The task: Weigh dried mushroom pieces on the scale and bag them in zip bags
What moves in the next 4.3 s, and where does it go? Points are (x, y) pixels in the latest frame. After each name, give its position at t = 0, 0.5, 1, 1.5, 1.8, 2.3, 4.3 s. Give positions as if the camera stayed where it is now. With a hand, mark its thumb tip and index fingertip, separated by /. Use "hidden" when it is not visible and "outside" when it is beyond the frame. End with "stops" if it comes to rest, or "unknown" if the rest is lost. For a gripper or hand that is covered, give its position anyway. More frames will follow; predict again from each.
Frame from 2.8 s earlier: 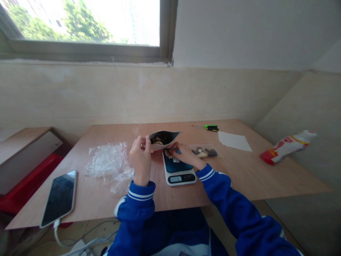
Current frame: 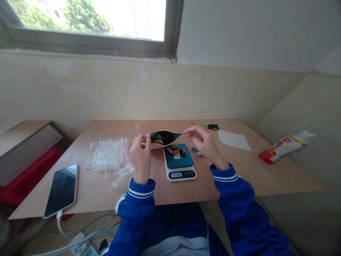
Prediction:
brown paper pouch with red label: (163, 138) (158, 138) (154, 139) (162, 137) (163, 137) (163, 137) (155, 140)
tan dried mushroom slice: hidden hidden hidden (180, 139) (176, 158) (173, 161) (173, 161)
left hand: (149, 136)/(149, 141) (152, 138)/(153, 143) (154, 141)/(156, 146) (150, 137)/(152, 142) (150, 134)/(151, 140) (152, 136)/(152, 141) (159, 145)/(159, 150)
right hand: (194, 138)/(184, 134) (165, 143)/(161, 145) (160, 147)/(166, 152) (182, 138)/(180, 135) (177, 159)/(178, 160) (188, 148)/(178, 150) (164, 148)/(159, 148)

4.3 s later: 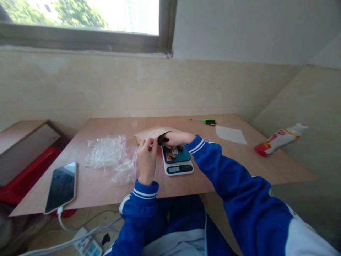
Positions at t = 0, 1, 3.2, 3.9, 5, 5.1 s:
brown paper pouch with red label: (152, 136) (161, 133) (153, 134) (158, 133) (152, 128) (152, 128)
small dark dried mushroom piece: hidden hidden hidden (171, 132) (180, 142) (181, 144)
left hand: (156, 140)/(156, 145) (152, 134)/(152, 139) (154, 138)/(154, 145) (149, 134)/(150, 140) (139, 121)/(139, 129) (139, 121)/(139, 130)
right hand: (161, 144)/(157, 144) (182, 154)/(180, 154) (165, 142)/(163, 145) (175, 129)/(172, 132) (180, 137)/(178, 143) (181, 135)/(179, 142)

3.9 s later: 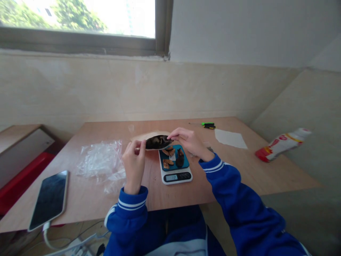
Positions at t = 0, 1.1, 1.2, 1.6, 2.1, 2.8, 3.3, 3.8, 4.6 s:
brown paper pouch with red label: (153, 140) (148, 134) (148, 134) (148, 135) (149, 137) stops
small dark dried mushroom piece: (167, 139) (178, 148) stops
left hand: (144, 141)/(145, 147) (133, 127)/(134, 136) (133, 127)/(134, 136) (134, 128)/(134, 137) (135, 130)/(135, 138) (136, 133)/(135, 141) stops
right hand: (171, 136)/(168, 139) (178, 142)/(175, 148) (178, 140)/(176, 147) (180, 137)/(177, 144) (176, 138)/(173, 147) (181, 145)/(177, 147) (180, 166)/(178, 157) (181, 156)/(188, 154) (181, 162)/(185, 165)

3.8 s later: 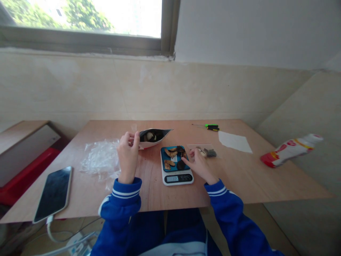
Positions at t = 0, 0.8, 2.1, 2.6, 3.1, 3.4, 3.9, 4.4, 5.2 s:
brown paper pouch with red label: (151, 138) (152, 138) (150, 137) (143, 129) stops
clear zip bag with red seal: (113, 180) (113, 180) (113, 180) (113, 180) (124, 174) (140, 162) (147, 156) (150, 157) (153, 163)
brown dried mushroom piece: (182, 154) (182, 154) (182, 154) (182, 154) (182, 154) (182, 154) (183, 154) (185, 153) (161, 164)
dark round dried mushroom piece: (181, 165) (181, 166) (162, 132) hidden hidden hidden hidden hidden hidden
small dark dried mushroom piece: (181, 150) (181, 150) (181, 150) (181, 150) (181, 150) (181, 150) (181, 150) (183, 150) (157, 162)
left hand: (138, 133)/(137, 142) (138, 134)/(137, 142) (138, 132)/(136, 141) (131, 137)/(127, 129) (134, 170)/(133, 169) (142, 166)/(142, 163) (144, 159)/(142, 152) (143, 155)/(146, 154) (145, 157)/(148, 161)
right hand: (182, 158)/(189, 155) (182, 163)/(186, 167) (162, 136)/(159, 131) (176, 159)/(172, 157) (176, 175)/(170, 175) (160, 176)/(158, 168) (177, 156)/(176, 147) (182, 155)/(180, 146) (158, 167)/(155, 159)

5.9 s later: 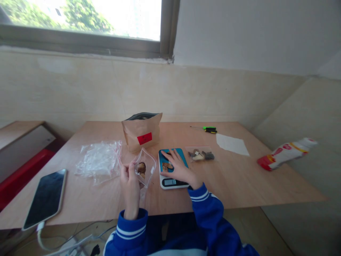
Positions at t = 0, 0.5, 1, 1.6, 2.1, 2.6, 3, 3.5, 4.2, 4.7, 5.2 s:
clear zip bag with red seal: (143, 171) (144, 172) (147, 173) (147, 174) (150, 175) (160, 188) (177, 175) (167, 180) (170, 186) (174, 187) (173, 186)
long dried mushroom slices: (169, 155) (170, 157) (171, 156) (174, 156) (150, 174) (160, 193) (173, 180) (156, 181) (159, 186) (163, 185) (163, 185)
brown dried mushroom piece: (141, 168) (142, 169) (146, 170) (147, 170) (150, 170) (167, 186) hidden hidden hidden hidden hidden
tan dried mushroom slice: (167, 166) (173, 160) (173, 157) (148, 177) (150, 180) (156, 196) hidden hidden hidden hidden hidden
small dark dried mushroom piece: (142, 176) (143, 177) (145, 177) (147, 179) (150, 182) (166, 183) (186, 182) (173, 187) (175, 194) (178, 194) (179, 192)
left hand: (132, 163)/(136, 166) (134, 164)/(137, 168) (138, 164)/(140, 169) (138, 165)/(140, 169) (142, 165)/(143, 168) (153, 164)/(152, 160) (157, 172)/(160, 165) (142, 165)/(146, 171) (145, 168)/(147, 174) (149, 170)/(152, 172) (151, 170)/(152, 168)
right hand: (162, 174)/(162, 153) (168, 160)/(167, 160) (171, 152)/(167, 152) (171, 157)/(170, 152) (163, 159)/(155, 150) (170, 170)/(170, 169) (195, 154)/(196, 164) (185, 163)/(184, 168) (194, 164)/(188, 172) (194, 165)/(188, 160) (180, 171)/(181, 174)

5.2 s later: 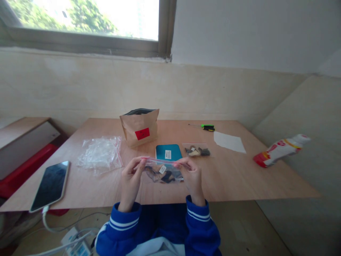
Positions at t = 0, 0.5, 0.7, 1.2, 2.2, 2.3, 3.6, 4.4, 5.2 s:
clear zip bag with red seal: (163, 171) (161, 171) (161, 172) (161, 174) (160, 173) (159, 173) (160, 175) (152, 174) (146, 173)
long dried mushroom slices: (157, 174) (156, 172) (157, 175) (159, 177) (158, 177) (157, 175) (159, 177) (149, 177) (139, 177)
small dark dried mushroom piece: (167, 177) hidden hidden hidden hidden hidden hidden (160, 179) (152, 178)
left hand: (146, 161)/(148, 160) (150, 164)/(152, 165) (152, 166)/(155, 165) (153, 168)/(154, 166) (151, 168)/(151, 167) (148, 167)/(148, 166) (155, 168)/(155, 168) (144, 167)/(143, 167) (123, 163)/(129, 168)
right hand: (174, 163)/(175, 166) (168, 162)/(166, 156) (158, 165)/(159, 166) (163, 164)/(163, 167) (157, 166)/(156, 165) (160, 164)/(157, 165) (165, 163)/(161, 167) (157, 166)/(155, 166) (163, 165)/(161, 167)

